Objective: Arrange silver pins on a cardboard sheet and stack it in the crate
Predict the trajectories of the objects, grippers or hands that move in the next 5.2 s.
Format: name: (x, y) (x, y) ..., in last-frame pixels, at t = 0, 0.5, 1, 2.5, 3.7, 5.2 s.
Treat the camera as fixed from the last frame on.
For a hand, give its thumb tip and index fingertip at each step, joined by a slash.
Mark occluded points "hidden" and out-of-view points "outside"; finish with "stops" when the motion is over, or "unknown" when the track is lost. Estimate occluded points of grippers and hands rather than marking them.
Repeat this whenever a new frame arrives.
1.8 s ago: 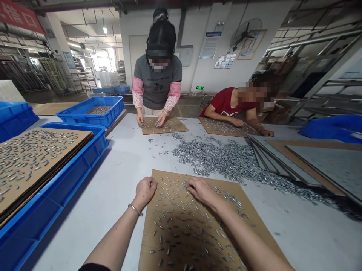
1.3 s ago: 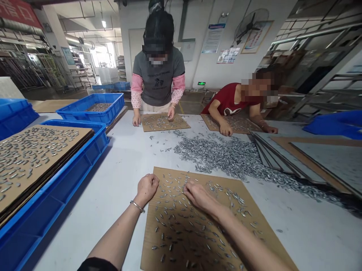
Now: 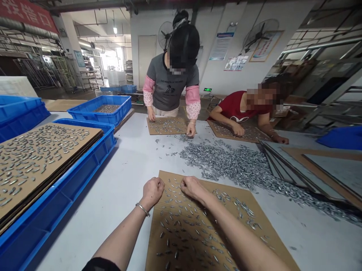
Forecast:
small silver pins: (182, 186) (193, 185) (182, 178) (194, 179) (166, 182) (173, 179)
right hand: (184, 187)/(185, 190) (195, 188)/(194, 191) (185, 180)/(183, 182) (194, 179)/(193, 182) (168, 183)/(168, 186) (175, 177)/(175, 181)

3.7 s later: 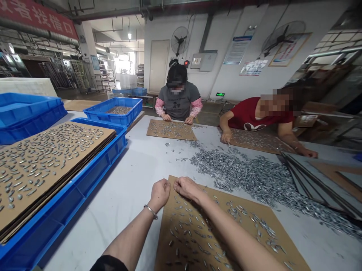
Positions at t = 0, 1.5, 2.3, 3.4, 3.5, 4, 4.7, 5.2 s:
small silver pins: (175, 187) (183, 184) (204, 181) (210, 189) (207, 188) (200, 185) (207, 189) (206, 192)
right hand: (178, 189)/(178, 191) (185, 182)/(185, 186) (207, 182)/(202, 183) (210, 190)/(210, 195) (210, 189)/(210, 193) (203, 186)/(200, 188) (209, 187)/(208, 191) (206, 192)/(209, 198)

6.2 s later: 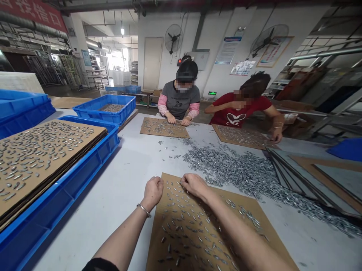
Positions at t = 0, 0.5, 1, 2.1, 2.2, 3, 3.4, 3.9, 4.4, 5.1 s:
small silver pins: (182, 183) (176, 183) (222, 198) (222, 202) (221, 197) (210, 196) (222, 197) (210, 193) (225, 211) (210, 192)
left hand: (160, 181)/(163, 184) (161, 181)/(164, 184) (159, 178)/(162, 180) (199, 189)/(200, 193) (198, 189)/(199, 193) (200, 194)/(200, 195) (195, 184)/(194, 187) (197, 188)/(196, 192) (197, 191)/(197, 198) (197, 185)/(197, 189)
right hand: (184, 183)/(184, 185) (178, 182)/(177, 184) (224, 198)/(225, 205) (228, 211)/(223, 215) (226, 207)/(223, 211) (218, 203)/(215, 207) (227, 203)/(228, 209) (217, 199)/(215, 201) unknown

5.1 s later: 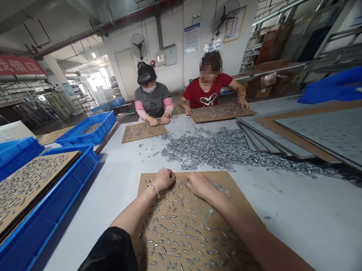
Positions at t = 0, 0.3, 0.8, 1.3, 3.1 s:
small silver pins: (184, 181) (180, 179) (182, 179) (182, 181) (194, 182)
left hand: (172, 178)/(174, 182) (180, 181)/(177, 180) (175, 178)/(175, 180) (168, 172)/(170, 174) (172, 176)/(173, 181)
right hand: (189, 184)/(189, 187) (185, 185)/(183, 188) (185, 182)/(186, 186) (188, 179)/(189, 185) (202, 187)/(203, 191)

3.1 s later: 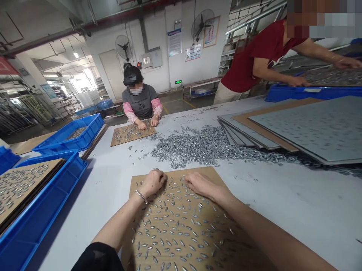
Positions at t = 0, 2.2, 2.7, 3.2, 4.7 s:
small silver pins: (183, 181) (178, 184) (184, 185) (189, 190) (217, 205)
left hand: (162, 177)/(164, 181) (168, 183)/(169, 190) (167, 184)/(168, 192) (171, 188)/(172, 194) (193, 199)/(195, 206)

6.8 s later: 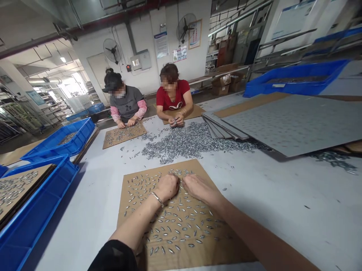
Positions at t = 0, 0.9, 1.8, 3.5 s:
small silver pins: (182, 179) (180, 177) (195, 184) (189, 172)
left hand: (176, 183)/(177, 186) (162, 179)/(165, 183) (174, 183)/(175, 189) (176, 173)/(178, 174)

